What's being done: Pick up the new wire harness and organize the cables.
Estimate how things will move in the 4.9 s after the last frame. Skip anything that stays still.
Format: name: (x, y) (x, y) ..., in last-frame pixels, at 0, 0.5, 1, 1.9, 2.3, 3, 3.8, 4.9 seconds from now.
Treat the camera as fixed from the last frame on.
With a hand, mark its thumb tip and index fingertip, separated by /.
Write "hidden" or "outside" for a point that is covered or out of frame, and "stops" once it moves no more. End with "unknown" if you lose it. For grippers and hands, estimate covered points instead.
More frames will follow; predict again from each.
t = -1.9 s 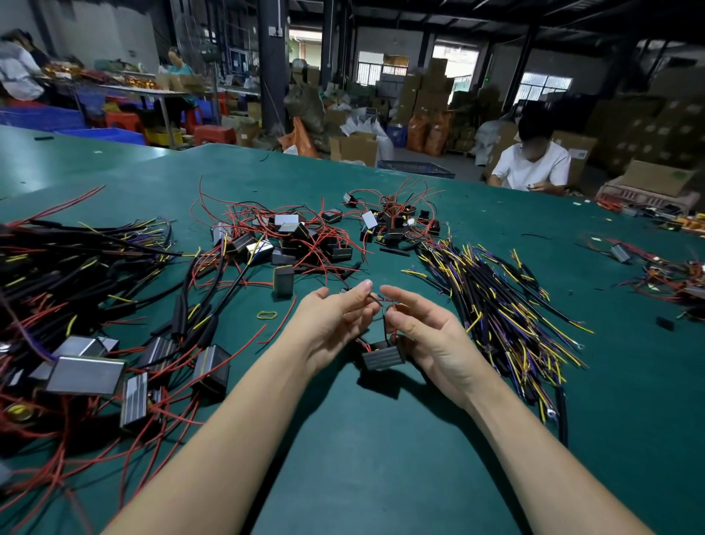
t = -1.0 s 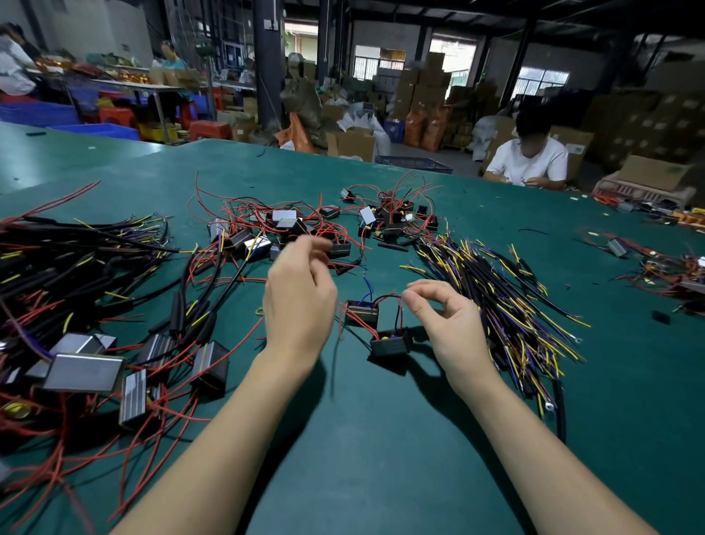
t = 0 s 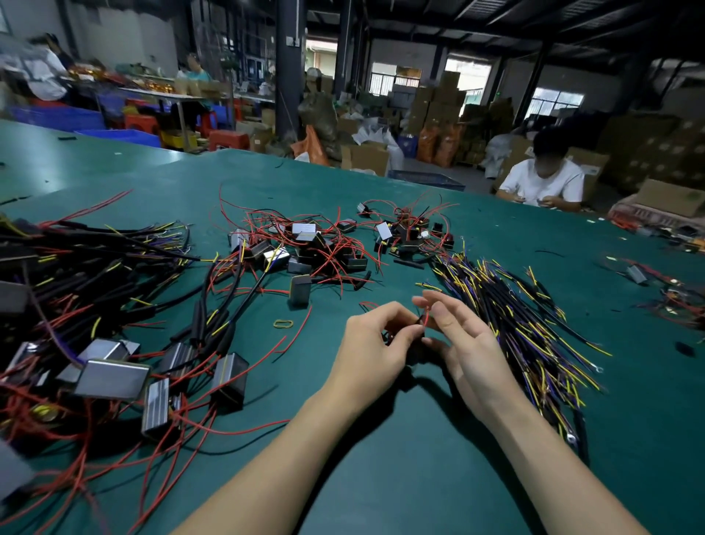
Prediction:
black module assembly with red and blue wires: (405, 340) (408, 344) (407, 346) (410, 344) (405, 345) (388, 335) (409, 343) (402, 344)
left hand: (417, 326)/(418, 333) (407, 318)/(409, 326) (410, 323)/(413, 330) (406, 324)/(408, 331) (407, 327)/(413, 333) (403, 329)/(408, 329) (405, 321)/(405, 330) (400, 314)/(409, 325)
right hand: (434, 308)/(419, 298) (426, 319)/(423, 303) (430, 318)/(431, 308) (369, 236)/(352, 236) (348, 258)/(316, 256) (318, 261)/(315, 270) (348, 254)/(348, 253) (426, 327)/(424, 336)

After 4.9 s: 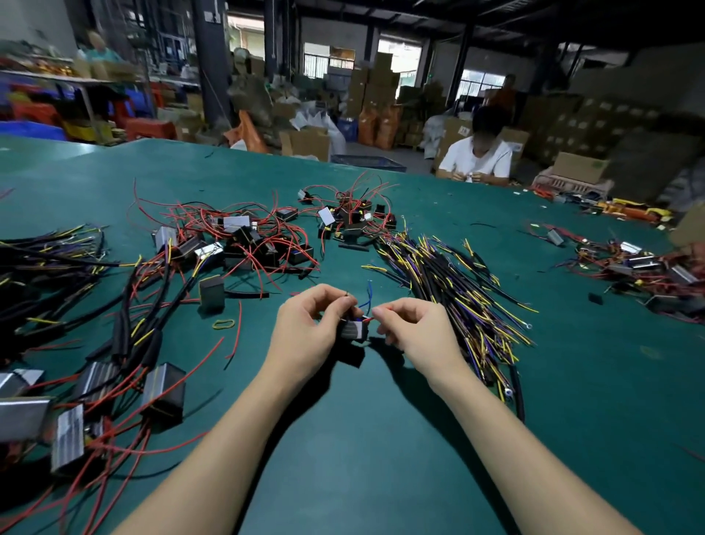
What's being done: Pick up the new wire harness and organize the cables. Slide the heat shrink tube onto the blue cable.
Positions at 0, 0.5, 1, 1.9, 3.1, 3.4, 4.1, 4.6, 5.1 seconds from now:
black module assembly with red and blue wires: (351, 329) (353, 330) (354, 329) (351, 331) (336, 324) (341, 329) (349, 338) (349, 333) (355, 338)
short black heat shrink tube: hidden hidden hidden hidden (367, 297) (366, 302) (362, 310) (359, 311) (360, 320)
left hand: (346, 299)/(355, 309) (346, 301)/(357, 291) (364, 307)/(365, 303) (353, 301)/(357, 306) (355, 302)/(360, 303) (359, 311)/(362, 305) (365, 320)/(359, 317) (356, 319)/(355, 315) (355, 320)/(359, 317)
right hand: (373, 308)/(373, 317) (407, 283)/(403, 268) (375, 301)/(373, 305) (401, 290)/(386, 288) (378, 298)/(377, 296) (376, 298)/(374, 300) (361, 303)/(362, 310) (363, 301)/(364, 308) (364, 312)/(364, 317)

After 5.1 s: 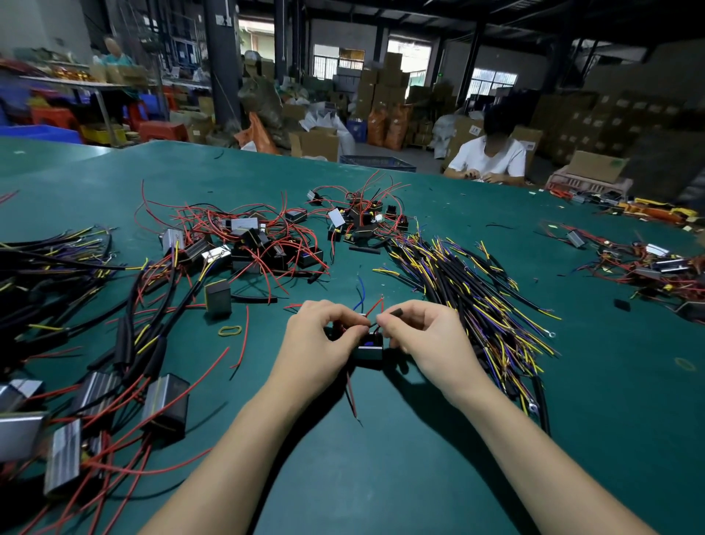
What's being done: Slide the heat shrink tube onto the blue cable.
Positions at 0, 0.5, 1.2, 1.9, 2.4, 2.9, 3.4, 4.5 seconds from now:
black module assembly with red and blue wires: (367, 346) (356, 341) (353, 338) (364, 340) (360, 335) (356, 334) (353, 333) (364, 346)
black-sleeved yellow and purple wire harness: hidden hidden hidden hidden hidden hidden (454, 306) (441, 314)
left hand: (367, 327)/(371, 324) (382, 323)/(386, 322) (385, 328)/(383, 331) (392, 329)/(385, 333) (384, 319)/(379, 326) (382, 315)/(376, 325) (376, 312)/(375, 320) (376, 311)/(380, 317)
right hand: (377, 319)/(377, 324) (362, 334)/(366, 338) (389, 321)/(393, 327) (388, 320)/(395, 324) (454, 267)/(448, 277) (451, 281)/(457, 276) (440, 293)/(444, 295) (408, 321)/(411, 313)

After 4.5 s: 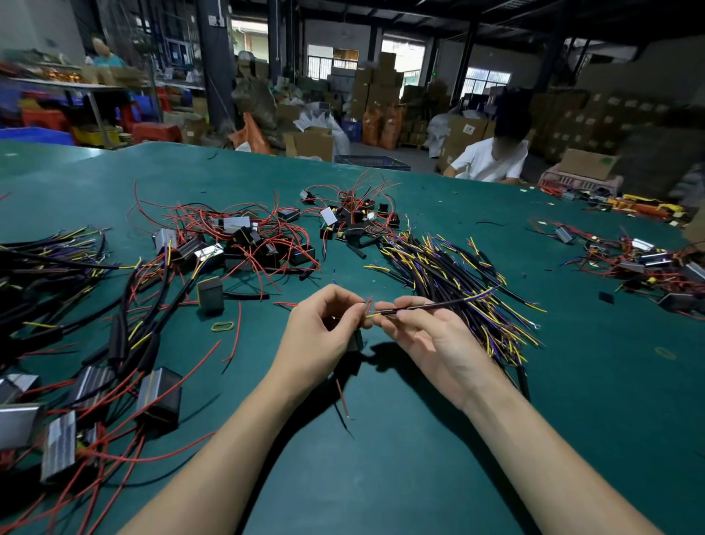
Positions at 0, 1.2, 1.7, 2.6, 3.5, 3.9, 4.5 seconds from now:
black-sleeved yellow and purple wire harness: (424, 306) (417, 308) (441, 297) (416, 318) hidden hidden hidden
right hand: (394, 314)/(396, 305) (395, 310)/(397, 300) (427, 292)/(421, 298) (445, 273)/(449, 270) (420, 308)/(429, 300) (409, 309)/(413, 301) (411, 309)/(411, 303)

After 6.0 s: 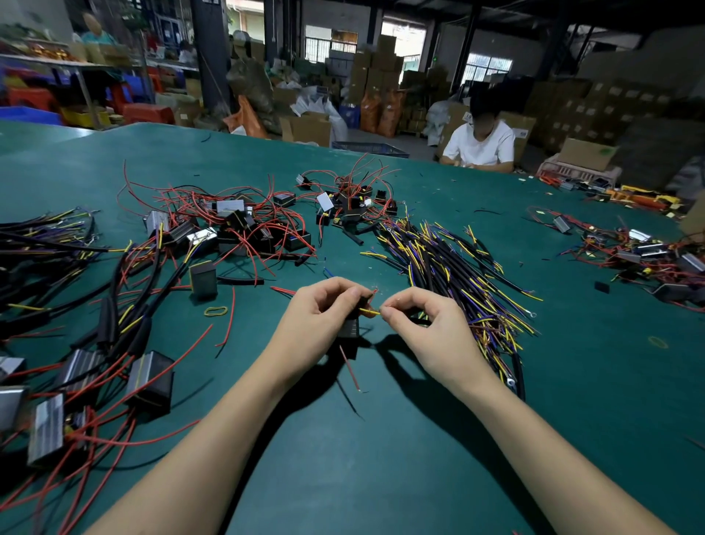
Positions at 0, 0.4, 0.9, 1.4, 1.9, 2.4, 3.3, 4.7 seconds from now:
black module assembly with red and blue wires: (348, 325) (344, 326) (341, 320) (343, 322) (341, 340) (360, 327) (358, 328) (351, 320)
black-sleeved yellow and purple wire harness: (419, 317) (419, 317) (420, 317) (421, 318) (411, 325) (418, 329) (388, 340) (415, 340)
left hand: (362, 289)/(375, 298) (369, 307)/(371, 305) (373, 311)/(374, 313) (385, 312)/(377, 319) (382, 303)/(371, 317) (388, 327)/(387, 324) (373, 334)/(382, 328) (388, 313)/(386, 321)
right hand: (380, 307)/(378, 312) (389, 313)/(379, 310) (384, 309)/(380, 314) (383, 308)/(379, 310) (387, 315)/(388, 321) (395, 329)/(403, 332) (391, 332)/(395, 337) (404, 319)/(395, 327)

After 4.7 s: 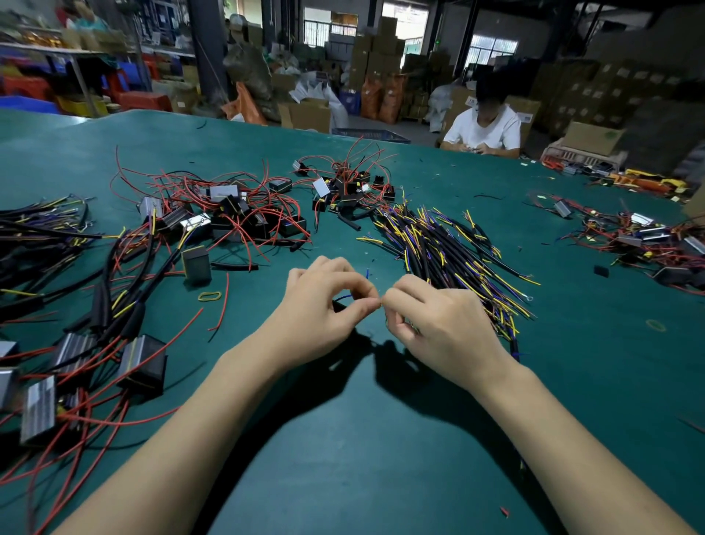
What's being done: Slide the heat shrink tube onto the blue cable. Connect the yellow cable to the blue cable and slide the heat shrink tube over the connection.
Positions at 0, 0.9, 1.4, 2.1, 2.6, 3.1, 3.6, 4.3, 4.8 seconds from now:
black module assembly with red and blue wires: (344, 303) (353, 311) (362, 314) (357, 308) (355, 314) (365, 324) (364, 319) (344, 299) (341, 297)
black-sleeved yellow and purple wire harness: (408, 323) (406, 332) (409, 322) (395, 308) (414, 315) (427, 397) (352, 386) (349, 369) (354, 357)
left hand: (381, 296)/(379, 304) (380, 301)/(373, 299) (384, 307)/(376, 310) (384, 299)/(381, 302) (385, 308)/(382, 311) (386, 322)/(379, 323) (384, 318)/(378, 318) (373, 281)/(376, 291) (378, 281)/(376, 282)
right hand: (397, 302)/(388, 310) (379, 309)/(383, 310) (392, 316)/(400, 311) (392, 299)/(399, 306) (383, 309)/(385, 307) (395, 319)/(398, 326) (389, 317)/(387, 325) (376, 303)/(372, 301) (378, 291)/(375, 286)

